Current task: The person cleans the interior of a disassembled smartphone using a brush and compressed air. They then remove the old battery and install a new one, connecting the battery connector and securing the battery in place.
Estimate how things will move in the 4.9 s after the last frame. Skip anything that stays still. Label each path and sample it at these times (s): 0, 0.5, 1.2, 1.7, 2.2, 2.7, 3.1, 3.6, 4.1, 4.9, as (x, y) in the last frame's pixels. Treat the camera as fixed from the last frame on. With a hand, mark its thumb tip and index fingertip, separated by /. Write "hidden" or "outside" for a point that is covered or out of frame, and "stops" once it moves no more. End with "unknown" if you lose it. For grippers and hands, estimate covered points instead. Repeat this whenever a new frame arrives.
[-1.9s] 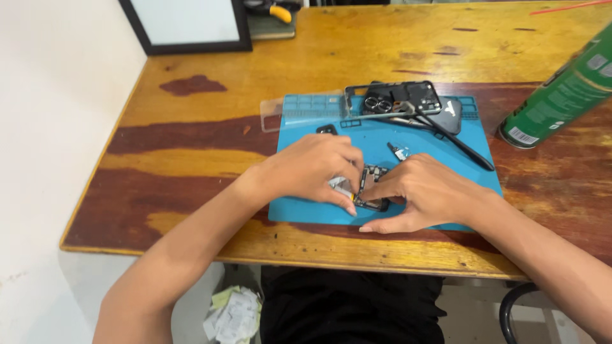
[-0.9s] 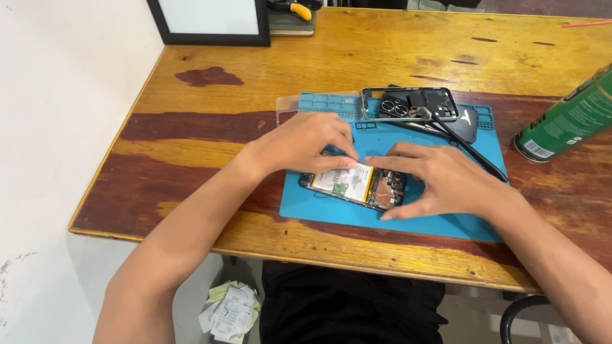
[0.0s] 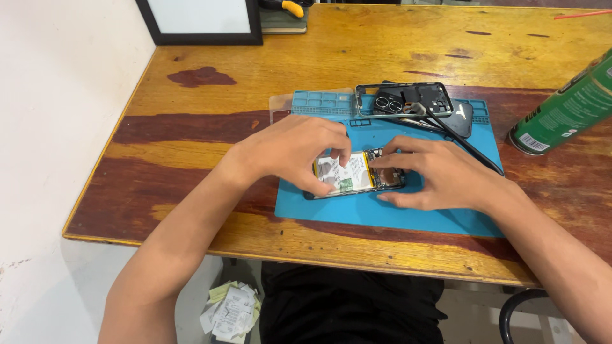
opened smartphone with white battery: (354, 174) (350, 174) (352, 175) (353, 178) (353, 177) (354, 178) (353, 180) (363, 169) (380, 140) (379, 143)
left hand: (330, 190)/(336, 162) (335, 176)/(336, 155) (340, 187)/(343, 155) (343, 191)/(344, 156) (343, 190)/(344, 155) (344, 169)/(346, 153) (342, 144)/(335, 149) (334, 108)/(339, 128) (342, 140)/(339, 120) (330, 138)/(337, 127)
right hand: (385, 200)/(374, 168) (366, 204)/(359, 193) (364, 206)/(354, 196) (363, 210)/(355, 198) (362, 211)/(353, 197) (357, 210)/(356, 183) (364, 207)/(348, 158) (371, 179)/(362, 156) (394, 132)/(391, 125) (389, 150)/(387, 136)

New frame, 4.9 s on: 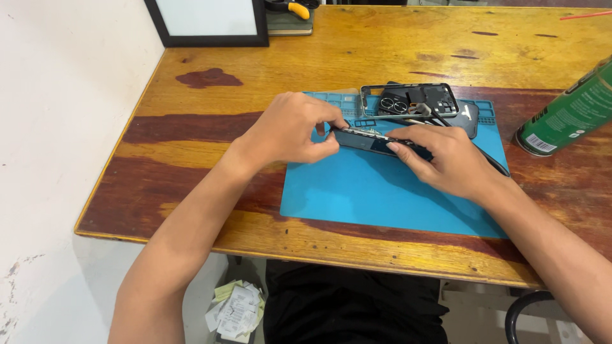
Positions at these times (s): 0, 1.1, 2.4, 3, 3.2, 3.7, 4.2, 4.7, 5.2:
opened smartphone with white battery: (382, 143) (374, 173) (371, 172) (369, 172) stops
left hand: (333, 138)/(340, 127) (318, 178)/(318, 173) (309, 175)/(311, 171) (322, 188)/(314, 171) (341, 192)/(330, 172) (342, 181)/(349, 169) (338, 191)/(343, 185) stops
right hand: (392, 150)/(390, 136) (402, 172)/(396, 153) (388, 201)/(374, 179) (377, 197)/(364, 178) (377, 205)/(363, 191) (380, 202)/(365, 186) (388, 204)/(378, 195) (377, 197)/(369, 187) (372, 198)/(363, 186)

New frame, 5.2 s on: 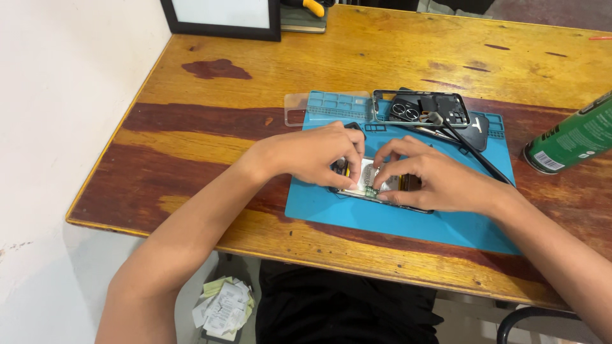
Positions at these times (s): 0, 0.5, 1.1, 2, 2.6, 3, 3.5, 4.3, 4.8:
left hand: (346, 191)/(352, 187) (346, 191)/(350, 188) (347, 191)/(350, 185) (352, 169)/(350, 167) (353, 174)/(341, 166) (310, 200)/(311, 190) (317, 203)/(321, 194) (316, 188)/(322, 185) (312, 196)/(318, 191)
right hand: (382, 204)/(374, 191) (379, 204)/(373, 189) (362, 199)/(366, 181) (346, 195)/(360, 173) (342, 203)/(361, 173) (352, 195)/(365, 180) (353, 194)/(365, 181) (359, 211)/(345, 202) (360, 218)/(344, 207)

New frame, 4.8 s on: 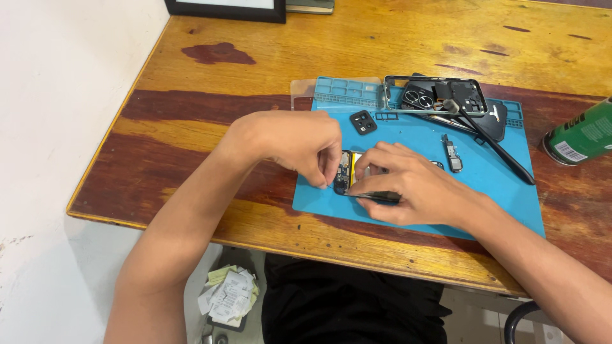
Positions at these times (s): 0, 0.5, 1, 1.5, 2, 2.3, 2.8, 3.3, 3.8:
left hand: (318, 186)/(324, 181) (315, 191)/(322, 188) (315, 188)/(320, 186) (315, 190)/(321, 186) (316, 187)/(320, 179) (318, 186)/(323, 180) (336, 175)/(339, 169) (350, 171)/(351, 159) (354, 166)/(348, 153)
right hand: (368, 209)/(351, 198) (368, 206)/(364, 186) (375, 199)/(364, 190) (368, 201)/(362, 187) (358, 198)/(357, 184) (349, 199)/(356, 184) (350, 198)/(354, 183) (353, 203)/(357, 169) (375, 208)/(364, 163)

